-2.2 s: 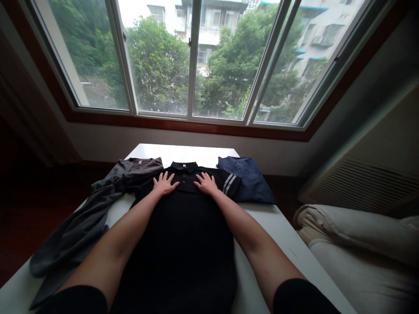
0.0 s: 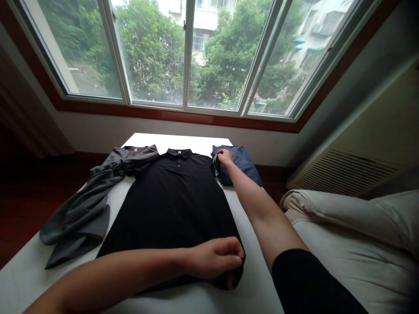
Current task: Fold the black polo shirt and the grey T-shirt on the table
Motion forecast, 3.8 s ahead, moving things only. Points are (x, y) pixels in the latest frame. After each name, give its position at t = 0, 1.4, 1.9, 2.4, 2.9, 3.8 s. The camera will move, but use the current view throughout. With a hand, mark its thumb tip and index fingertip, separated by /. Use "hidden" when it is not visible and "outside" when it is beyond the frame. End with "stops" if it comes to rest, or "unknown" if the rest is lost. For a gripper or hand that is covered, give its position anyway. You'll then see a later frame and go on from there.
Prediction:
black polo shirt: (175, 201) (174, 209) stops
left hand: (248, 266)/(239, 259) (135, 165)/(133, 163) (141, 167)/(137, 165) (142, 166)/(137, 165) unknown
right hand: (218, 156)/(216, 154) (198, 167)/(200, 162) (199, 166)/(200, 161) (200, 167)/(201, 162) (200, 167)/(201, 162) (195, 168)/(200, 162)

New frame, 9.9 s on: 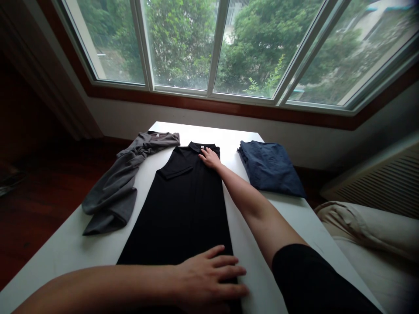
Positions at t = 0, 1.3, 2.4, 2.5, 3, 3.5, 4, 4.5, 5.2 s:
black polo shirt: (186, 201) (186, 197) (201, 198) (201, 199) (201, 200) (199, 200) (208, 212) (223, 228) (225, 231)
left hand: outside/(249, 292) (186, 150)/(183, 146) (192, 144)/(192, 143) (191, 143)/(192, 141) (199, 156)/(197, 150) (187, 160)/(185, 160) (186, 171)/(183, 173) (175, 173)/(177, 167) (184, 183)/(183, 181)

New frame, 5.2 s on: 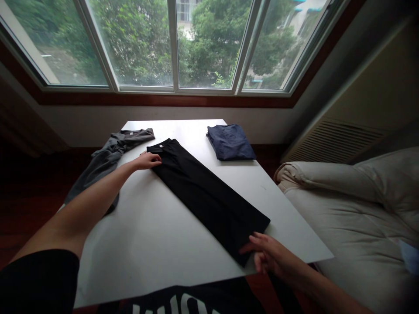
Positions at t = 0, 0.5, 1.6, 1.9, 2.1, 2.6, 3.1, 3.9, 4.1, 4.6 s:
black polo shirt: (196, 188) (196, 189) (197, 193) stops
left hand: (161, 163)/(161, 164) (169, 168)/(168, 168) (167, 167)/(164, 170) (175, 173)/(173, 171) (178, 172)/(177, 171) (175, 182)/(175, 178) (174, 201)/(173, 201) (174, 189)/(176, 184) (168, 178)/(169, 169) (156, 162)/(155, 158)
right hand: (245, 235)/(243, 236) (237, 268)/(250, 281) (243, 306)/(245, 310) (243, 253)/(241, 257) (238, 243)/(231, 233) (238, 265)/(233, 264) (230, 247)/(225, 242) (231, 245)/(224, 242) (231, 250)/(226, 252) (242, 252)/(234, 251)

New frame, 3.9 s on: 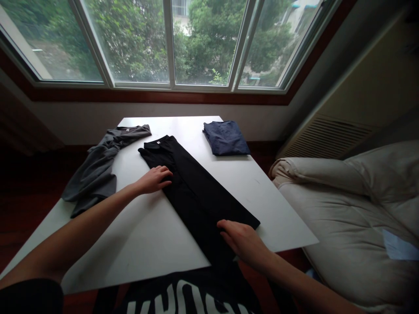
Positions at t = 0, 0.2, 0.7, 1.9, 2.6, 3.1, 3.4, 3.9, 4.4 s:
black polo shirt: (193, 188) (193, 188) (194, 187) (197, 183) (189, 179) (186, 189) (187, 191) (185, 194) (191, 208)
left hand: (171, 182)/(172, 178) (165, 173)/(165, 164) (153, 158)/(152, 154) (185, 171)/(188, 162) (219, 249)/(218, 242) (194, 274)/(203, 266) (184, 268)/(188, 262) (191, 269)/(187, 267) (160, 179)/(170, 182)
right hand: (224, 233)/(218, 230) (224, 236)/(220, 239) (235, 238)/(227, 238) (242, 200)/(239, 191) (246, 203)/(241, 201) (242, 226)/(236, 227) (238, 229)/(224, 215) (240, 231)/(235, 232) (219, 163)/(213, 166)

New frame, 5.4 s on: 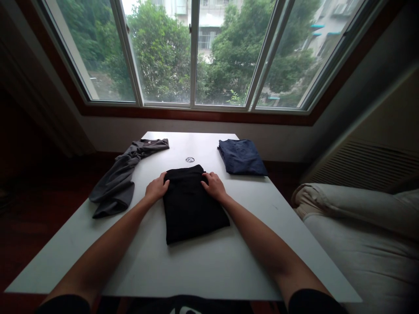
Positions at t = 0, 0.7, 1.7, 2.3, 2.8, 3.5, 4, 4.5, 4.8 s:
black polo shirt: (192, 203) (192, 203) (191, 213) (193, 218) (192, 217) (242, 185) (251, 134) (243, 153) (244, 154)
left hand: (168, 181)/(166, 173) (168, 196)/(174, 191) (172, 253)/(183, 248) (162, 255)/(176, 248) (160, 234)/(162, 236) (219, 122)/(215, 125) (232, 149)/(234, 147) (207, 180)/(210, 179) (138, 171)/(130, 162)
right hand: (203, 181)/(203, 175) (206, 185)/(203, 178) (232, 240)/(225, 243) (231, 252)/(220, 239) (236, 243)/(229, 243) (281, 125)/(280, 131) (276, 148)/(274, 147) (242, 171)/(241, 163) (229, 167)/(231, 171)

